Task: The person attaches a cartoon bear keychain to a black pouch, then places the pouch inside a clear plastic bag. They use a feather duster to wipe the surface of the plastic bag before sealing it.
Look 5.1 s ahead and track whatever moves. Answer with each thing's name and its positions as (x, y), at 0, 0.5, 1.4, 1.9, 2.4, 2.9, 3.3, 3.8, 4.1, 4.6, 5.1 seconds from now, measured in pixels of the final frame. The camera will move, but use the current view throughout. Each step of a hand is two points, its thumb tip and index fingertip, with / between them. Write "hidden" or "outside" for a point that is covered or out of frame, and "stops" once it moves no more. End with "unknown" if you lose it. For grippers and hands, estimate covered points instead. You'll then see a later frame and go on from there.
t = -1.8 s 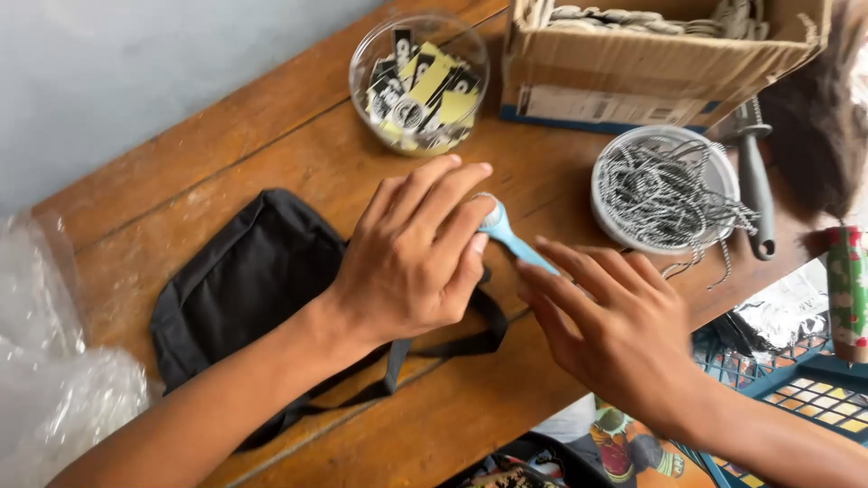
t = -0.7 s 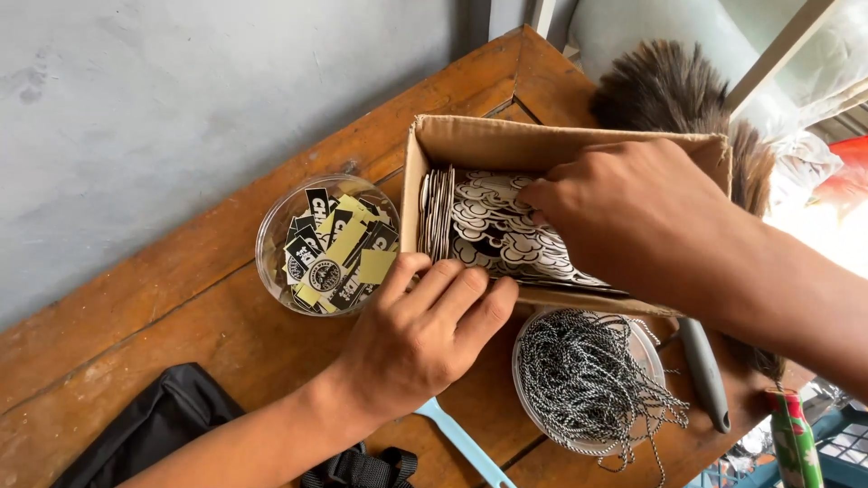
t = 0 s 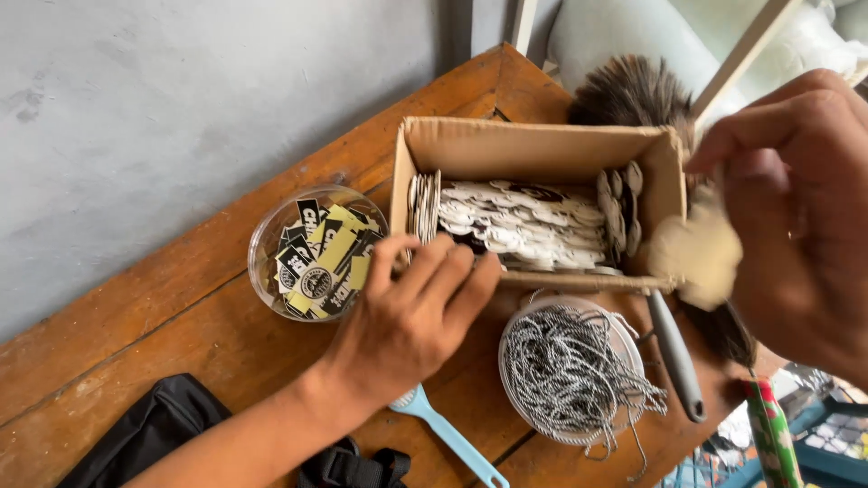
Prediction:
cartoon bear keychain tag: (697, 255) (693, 445) outside hidden outside outside outside outside outside outside outside
metal ball chain: hidden hidden (694, 321) outside outside outside outside outside outside outside outside
left hand: (468, 275)/(491, 260) (547, 311)/(553, 314) (569, 336)/(541, 350) outside outside outside outside outside outside outside outside
right hand: (758, 157)/(711, 167) (605, 388)/(608, 350) (757, 302)/(776, 310) outside outside outside outside outside outside outside outside

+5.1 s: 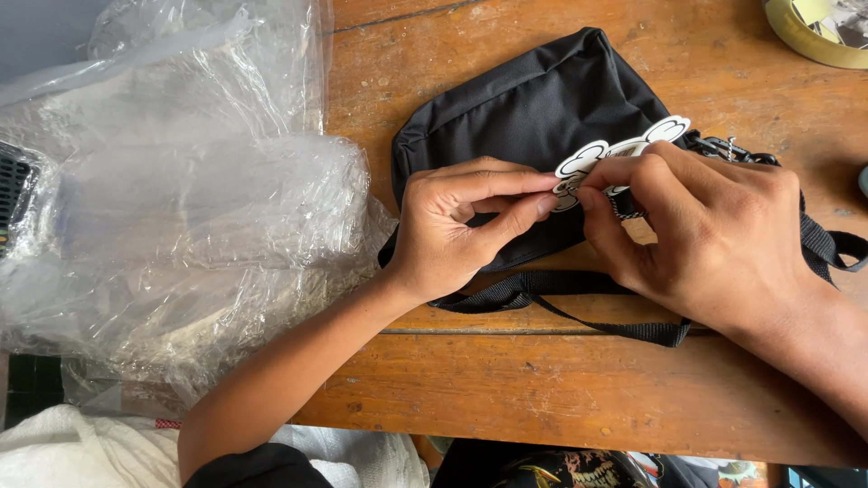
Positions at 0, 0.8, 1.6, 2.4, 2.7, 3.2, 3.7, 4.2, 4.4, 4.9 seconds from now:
black zip pouch with strap: (529, 136) (529, 136) (529, 136) (529, 136) (529, 136) (534, 151) (511, 144) (512, 148) (517, 163) (518, 158)
cartoon bear keychain tag: (613, 156) (573, 166) (575, 162) (619, 116) (720, 38) (716, 56) stops
metal ball chain: (610, 192) (606, 219) (593, 194) (597, 121) (717, 25) (732, 87) (805, 62) stops
left hand: (549, 206)/(554, 184) (559, 213)/(559, 197) (532, 196)/(535, 202) (570, 202)/(547, 137) (576, 251)/(577, 201) (552, 205)/(531, 217) (523, 169)/(501, 193) (504, 160)/(483, 177) (508, 162)/(488, 182) (489, 157)/(482, 174)
right hand: (592, 172)/(614, 182) (578, 186)/(599, 200) (558, 226)/(607, 168) (645, 138)/(639, 112) (759, 49)/(766, 31) (731, 76)/(743, 61) (681, 280)/(780, 104) (788, 322)/(720, 265) (745, 284)/(704, 179) (534, 214)/(509, 193)

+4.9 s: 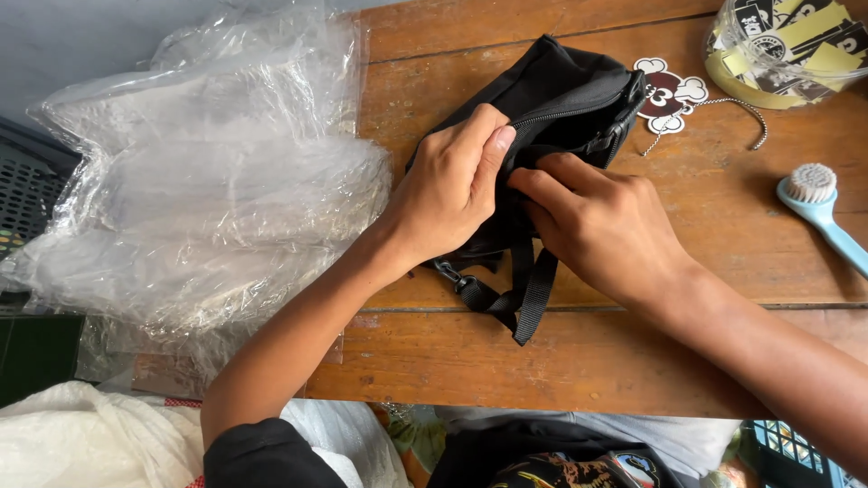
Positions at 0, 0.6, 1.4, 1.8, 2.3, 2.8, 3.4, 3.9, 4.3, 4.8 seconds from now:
black zip pouch with strap: (522, 149) (527, 159) (538, 181) (541, 160) (528, 194) (534, 171) (550, 166) stops
left hand: (505, 135)/(498, 152) (503, 126)/(493, 148) (541, 169)/(525, 193) (536, 150)/(525, 151) (503, 233)/(481, 160) (468, 195)/(507, 171) (524, 239)/(576, 185) (563, 281)/(569, 191) (549, 226)/(536, 130) (525, 251)/(535, 186)
right hand: (533, 195)/(515, 176) (542, 219)/(530, 151) (493, 257)/(467, 207) (504, 215)/(510, 216) (490, 335)/(533, 208) (477, 344)/(494, 231) (557, 261)/(593, 233) (566, 231)/(567, 149) (545, 171)/(532, 104) (670, 165)/(654, 111)

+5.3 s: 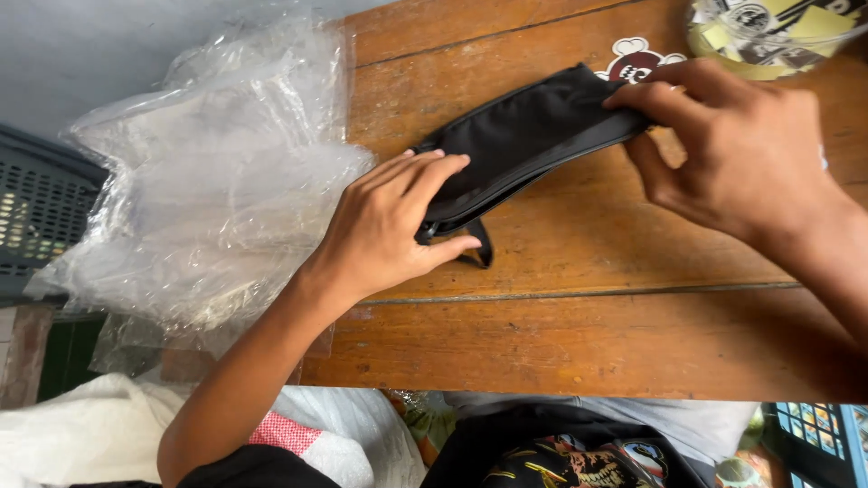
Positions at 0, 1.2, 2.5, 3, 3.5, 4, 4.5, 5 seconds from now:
black zip pouch with strap: (522, 146) (542, 147) (564, 144) (571, 139) (572, 136) (568, 117) (553, 105) (514, 155)
left hand: (479, 242)/(462, 164) (517, 241)/(465, 162) (505, 161)/(516, 153) (513, 123)/(548, 132) (593, 171)/(594, 112) (612, 120)/(647, 116) (615, 116)/(644, 118) (613, 190)/(626, 141)
right hand: (631, 123)/(618, 91) (620, 149)/(659, 95) (662, 147)/(639, 131) (643, 170)/(661, 118) (713, 141)/(633, 132) (628, 153)/(666, 118) (623, 153)/(666, 119) (630, 167)/(633, 153)

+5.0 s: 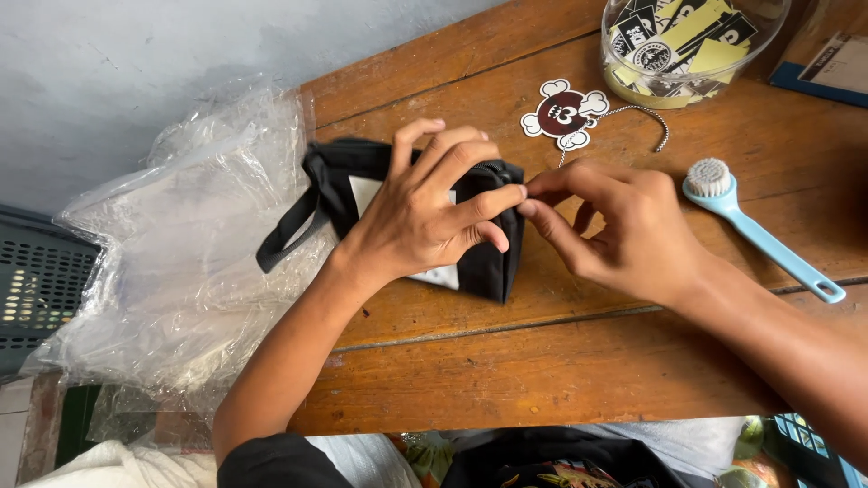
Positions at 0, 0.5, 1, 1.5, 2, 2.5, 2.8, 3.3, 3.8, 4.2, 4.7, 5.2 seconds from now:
black zip pouch with strap: (414, 217) (426, 249) (427, 247) (430, 253) (432, 256) stops
cartoon bear keychain tag: (563, 114) (563, 114) (563, 114) (540, 159) (560, 169) (561, 170) (557, 168) (545, 168) (540, 170) (538, 163) (528, 165) (529, 169)
metal ball chain: (628, 107) (628, 107) (556, 189) (532, 216) (543, 217) (545, 216) (540, 221) (537, 222) (540, 226) (537, 222) (541, 221) (584, 213)
left hand: (524, 231)/(520, 191) (501, 218)/(493, 212) (498, 213)/(502, 202) (504, 207)/(503, 198) (505, 200)/(505, 203) (505, 190)/(510, 200) (513, 204)/(513, 199) (508, 208)/(506, 202) (505, 200)/(505, 201) (502, 196)/(508, 201) (503, 204)/(500, 202) (507, 205)/(501, 201)
right hand: (530, 211)/(532, 198) (617, 152)/(581, 136) (555, 171)/(541, 168) (522, 214)/(528, 203) (534, 216)/(537, 211) (538, 217)/(544, 212) (537, 219)/(542, 215) (534, 215)/(534, 206) (543, 204)/(537, 210) (535, 205)/(531, 209) (528, 203)/(530, 209) (537, 219)/(530, 176)

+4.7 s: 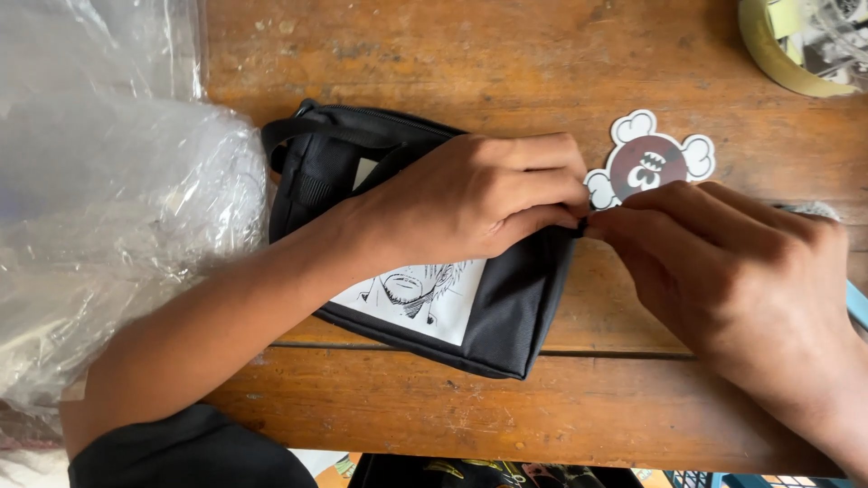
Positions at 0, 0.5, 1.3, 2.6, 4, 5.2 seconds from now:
metal ball chain: (587, 217) (643, 222) (641, 216) (610, 223) (616, 230) (623, 222)
left hand: (578, 214)/(576, 211) (567, 203)/(566, 199) (551, 205)/(547, 212) (606, 230)/(569, 180) (606, 226)/(591, 219) (598, 224)/(621, 234)
right hand: (605, 211)/(607, 223) (610, 240)/(627, 173) (724, 248)/(686, 266) (595, 243)/(605, 205) (613, 236)/(623, 239) (622, 247)/(628, 186)

